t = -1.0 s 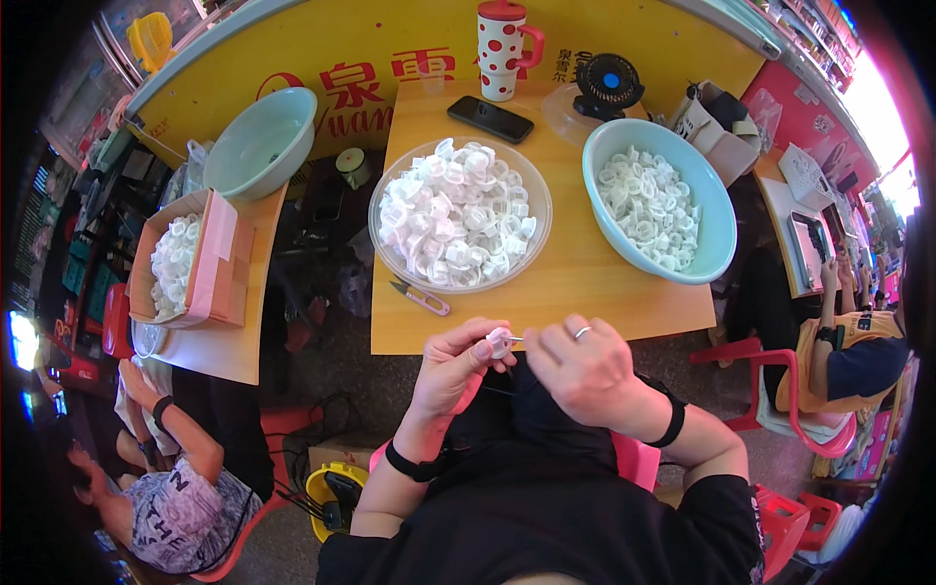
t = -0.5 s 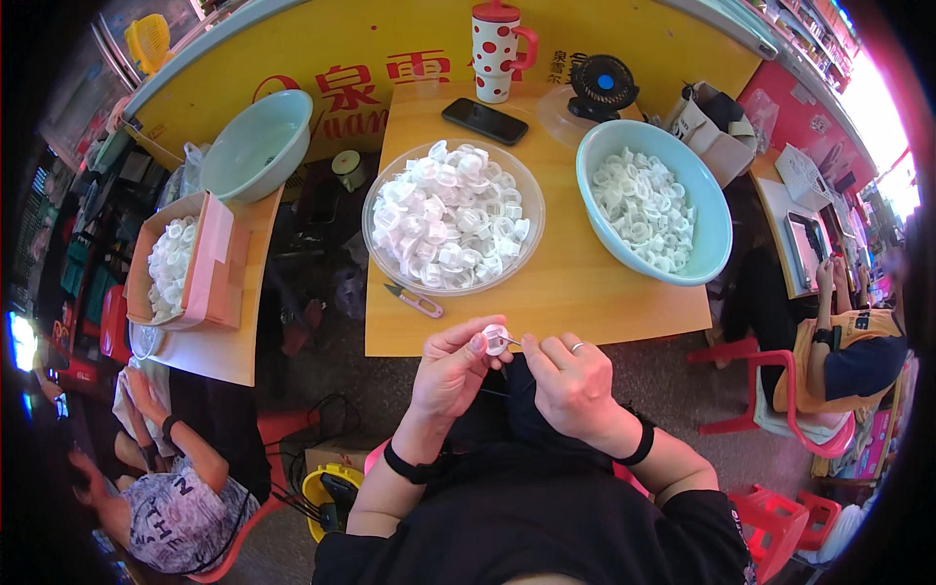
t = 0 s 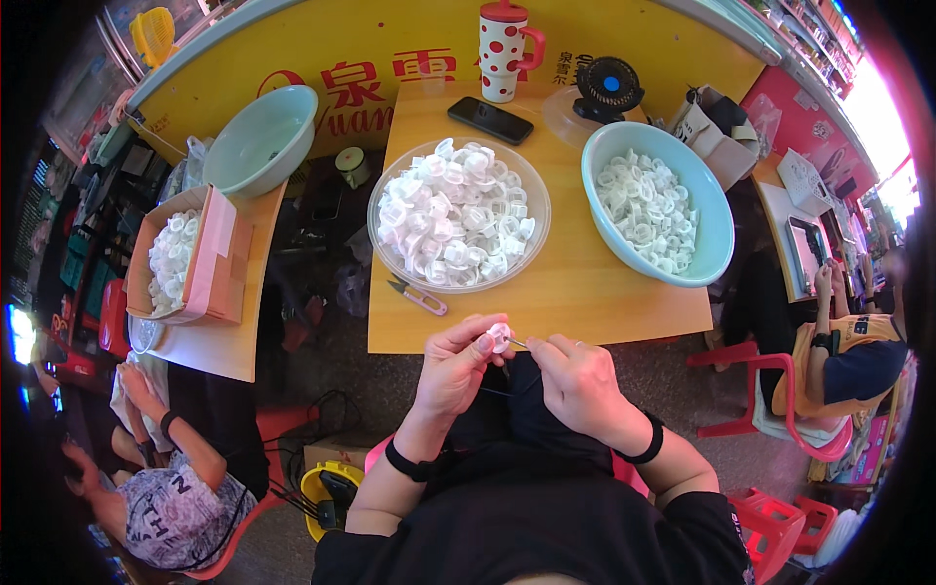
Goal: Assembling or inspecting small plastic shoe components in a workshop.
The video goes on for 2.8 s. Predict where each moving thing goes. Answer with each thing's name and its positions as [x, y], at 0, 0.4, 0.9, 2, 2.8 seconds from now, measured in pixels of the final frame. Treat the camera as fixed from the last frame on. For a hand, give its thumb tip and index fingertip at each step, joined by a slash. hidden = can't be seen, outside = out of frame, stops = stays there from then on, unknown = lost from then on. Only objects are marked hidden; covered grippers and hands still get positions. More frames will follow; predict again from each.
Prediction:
small white plastic component: [499, 336] [495, 341] [497, 332] [491, 357] hidden
thin metal pick tool: [521, 344] [514, 348] [517, 343] hidden [468, 233]
right hand: [547, 370]/[536, 347] [537, 373]/[531, 359] [539, 371]/[536, 348] [502, 372]/[496, 343] [484, 227]/[479, 215]

